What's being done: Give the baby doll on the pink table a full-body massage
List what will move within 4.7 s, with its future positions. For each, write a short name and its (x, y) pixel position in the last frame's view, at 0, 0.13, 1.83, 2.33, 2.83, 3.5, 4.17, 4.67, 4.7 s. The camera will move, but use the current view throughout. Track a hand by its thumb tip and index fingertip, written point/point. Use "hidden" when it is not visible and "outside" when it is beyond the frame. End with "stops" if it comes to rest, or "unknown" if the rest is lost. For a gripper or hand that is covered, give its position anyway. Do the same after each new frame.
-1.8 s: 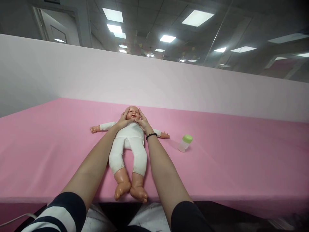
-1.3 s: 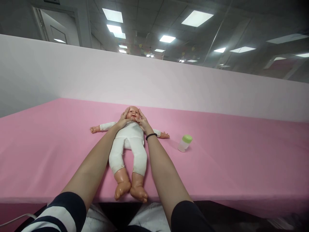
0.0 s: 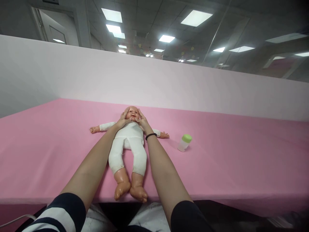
small clear bottle with green cap: (184, 142) (184, 142) (184, 142) (184, 142) (184, 142) (184, 142) (174, 144) (160, 143) (159, 143)
right hand: (133, 119)/(138, 109) (133, 120)/(138, 109) (136, 111)/(139, 109) (134, 113)/(140, 110) (133, 115)/(144, 114) (144, 129)/(146, 130) (167, 137)/(167, 138) unknown

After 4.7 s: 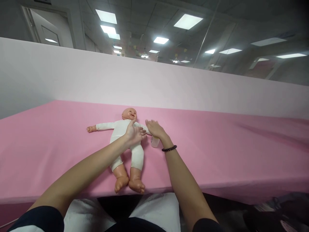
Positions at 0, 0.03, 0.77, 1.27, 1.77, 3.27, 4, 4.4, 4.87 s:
small clear bottle with green cap: (156, 140) (155, 140) (149, 140) (149, 140) (161, 142) (176, 140) stops

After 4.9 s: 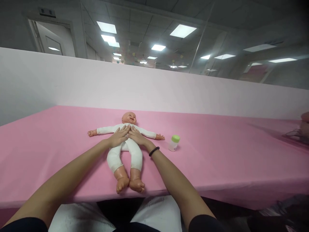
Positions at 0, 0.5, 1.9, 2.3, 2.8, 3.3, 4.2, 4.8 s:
left hand: (130, 135)/(133, 128) (127, 133)/(122, 128) (124, 135)/(126, 130) (124, 136)/(128, 130) (122, 132)/(123, 127) (124, 136)/(129, 130) (125, 134)/(128, 130) (123, 131)/(122, 127)
right hand: (126, 134)/(124, 130) (129, 132)/(137, 128) (130, 133)/(132, 129) (127, 135)/(123, 130) (129, 133)/(132, 129) (127, 134)/(126, 128) (127, 133)/(125, 128) (132, 131)/(133, 129)

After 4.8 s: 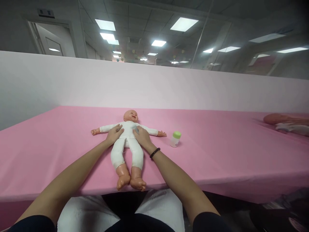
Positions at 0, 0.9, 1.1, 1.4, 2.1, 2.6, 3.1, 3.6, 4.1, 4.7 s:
left hand: (124, 129)/(123, 125) (123, 129)/(122, 125) (121, 129)/(123, 130) (126, 132)/(129, 129) (126, 132)/(128, 126) (122, 129)/(123, 125) (126, 133)/(130, 128) (123, 131)/(122, 124) (115, 130)/(113, 124) (105, 131)/(101, 128)
right hand: (133, 129)/(134, 127) (132, 129)/(136, 124) (135, 129)/(135, 131) (129, 132)/(126, 128) (129, 131)/(129, 125) (132, 129)/(137, 126) (129, 132)/(127, 126) (134, 128)/(137, 123) (144, 127)/(150, 126) (147, 128)/(153, 127)

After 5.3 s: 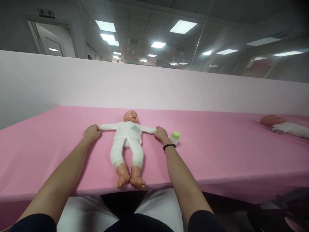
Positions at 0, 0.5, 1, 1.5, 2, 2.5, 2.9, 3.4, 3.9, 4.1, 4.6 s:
left hand: (99, 131)/(97, 129) (97, 130)/(98, 126) (102, 129)/(95, 122) (100, 124)/(99, 124) (99, 124)/(99, 123) (99, 125)/(98, 124) (99, 121)/(99, 122) (114, 121)/(113, 117) (122, 133)/(126, 130) (122, 134)/(126, 131) (101, 119)/(101, 119)
right hand: (156, 134)/(156, 129) (160, 131)/(158, 130) (158, 130)/(159, 123) (158, 125)/(161, 125) (159, 126)/(160, 126) (160, 126)/(161, 126) (160, 123)/(160, 125) (148, 119)/(149, 116) (135, 134)/(132, 130) (135, 134)/(131, 132) (160, 120)/(159, 120)

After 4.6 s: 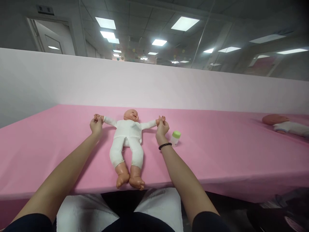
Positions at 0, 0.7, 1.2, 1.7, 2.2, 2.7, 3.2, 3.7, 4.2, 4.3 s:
left hand: (101, 118)/(100, 118) (103, 118)/(102, 118) (119, 132)/(122, 130) (112, 121)/(111, 118) unknown
right hand: (160, 118)/(160, 119) (159, 118)/(159, 119) (136, 131)/(133, 128) (147, 118)/(148, 116) (161, 124)/(163, 124) (148, 116)/(149, 115) (133, 132)/(131, 129) (158, 117)/(159, 118) (161, 121)/(161, 122) (160, 118)/(160, 119)

